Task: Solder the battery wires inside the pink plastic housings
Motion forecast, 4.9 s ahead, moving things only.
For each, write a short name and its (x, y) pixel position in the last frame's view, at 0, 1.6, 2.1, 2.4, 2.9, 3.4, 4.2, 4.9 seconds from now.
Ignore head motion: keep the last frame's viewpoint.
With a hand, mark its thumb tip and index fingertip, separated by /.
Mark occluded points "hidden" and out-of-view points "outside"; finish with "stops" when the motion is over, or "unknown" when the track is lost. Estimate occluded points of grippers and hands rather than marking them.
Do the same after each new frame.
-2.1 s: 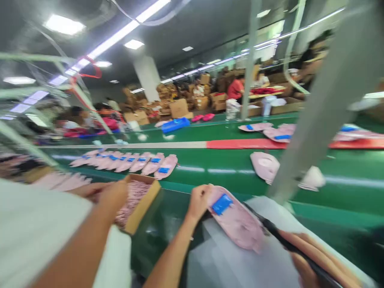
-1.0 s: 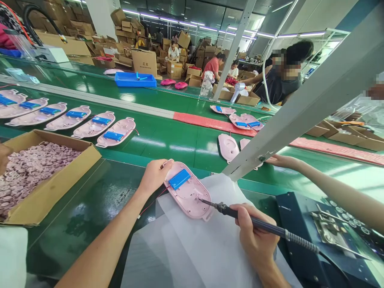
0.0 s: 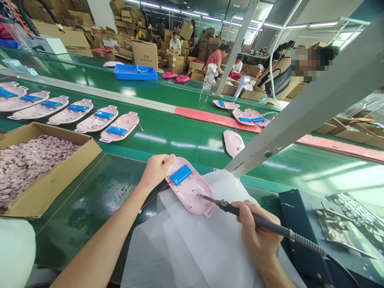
black soldering iron: (255, 219) (254, 219) (263, 222) (269, 223) (281, 227) (259, 214) (266, 230) (265, 220)
pink housing with blue battery: (189, 186) (189, 186) (185, 190) (187, 190) (188, 113) (234, 138) (232, 141) (232, 141)
pink housing with blue battery: (120, 127) (120, 127) (120, 127) (120, 127) (120, 127) (120, 127) (158, 164) (207, 211)
left hand: (175, 156)/(164, 167) (175, 156)/(164, 167) (177, 158)/(167, 171) (170, 162)/(166, 168) (170, 122)/(172, 124) (217, 149)/(221, 149) unknown

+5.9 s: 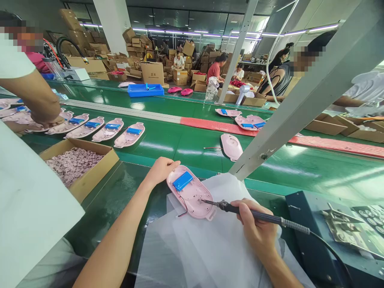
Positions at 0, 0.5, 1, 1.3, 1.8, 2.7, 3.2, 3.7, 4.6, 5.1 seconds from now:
black soldering iron: (252, 214) (252, 214) (252, 214) (252, 214) (252, 214) (258, 211) (264, 212) (264, 219) (263, 228) (264, 233)
pink housing with blue battery: (190, 192) (190, 192) (190, 192) (190, 192) (190, 192) (189, 192) (192, 139) (226, 139) (229, 148) (229, 148)
pink housing with blue battery: (130, 134) (130, 134) (130, 134) (130, 134) (130, 134) (130, 134) (130, 134) (130, 134) (138, 138) (142, 139)
left hand: (181, 163)/(167, 170) (182, 163)/(168, 171) (181, 163)/(168, 170) (182, 163)/(169, 171) (182, 163)/(170, 172) (180, 163)/(166, 172) (180, 142)/(183, 142) (214, 148)/(219, 148) unknown
right hand: (239, 202)/(230, 209) (239, 202)/(230, 210) (239, 202)/(231, 210) (239, 203)/(231, 210) (239, 202)/(231, 210) (248, 203)/(236, 204) (257, 211)/(252, 200) (260, 218)/(252, 202) (249, 216)/(246, 210) (253, 219)/(245, 214)

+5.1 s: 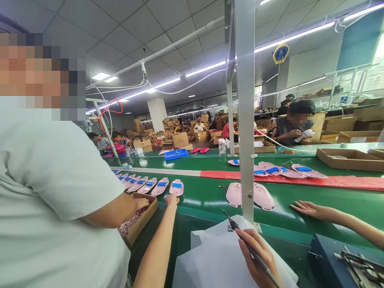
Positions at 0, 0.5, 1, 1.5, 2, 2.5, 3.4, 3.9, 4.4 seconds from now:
black soldering iron: (249, 248) (268, 253) (251, 243) (244, 243) stops
pink housing with blue battery: (176, 189) (206, 219) (218, 246) (218, 248) stops
left hand: (177, 188)/(175, 191) (188, 198)/(188, 204) (210, 208)/(202, 220) (211, 213)/(202, 222) stops
right hand: (242, 239)/(234, 232) (258, 246)/(250, 234) (241, 234)/(236, 238) (235, 236)/(231, 238) stops

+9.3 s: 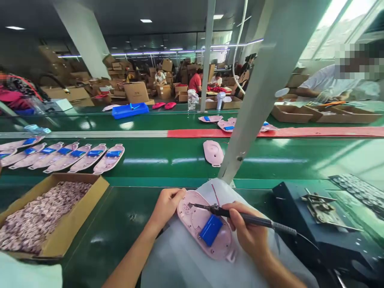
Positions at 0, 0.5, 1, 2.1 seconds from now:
right hand: (232, 208)/(222, 212) (222, 211)/(215, 215) stops

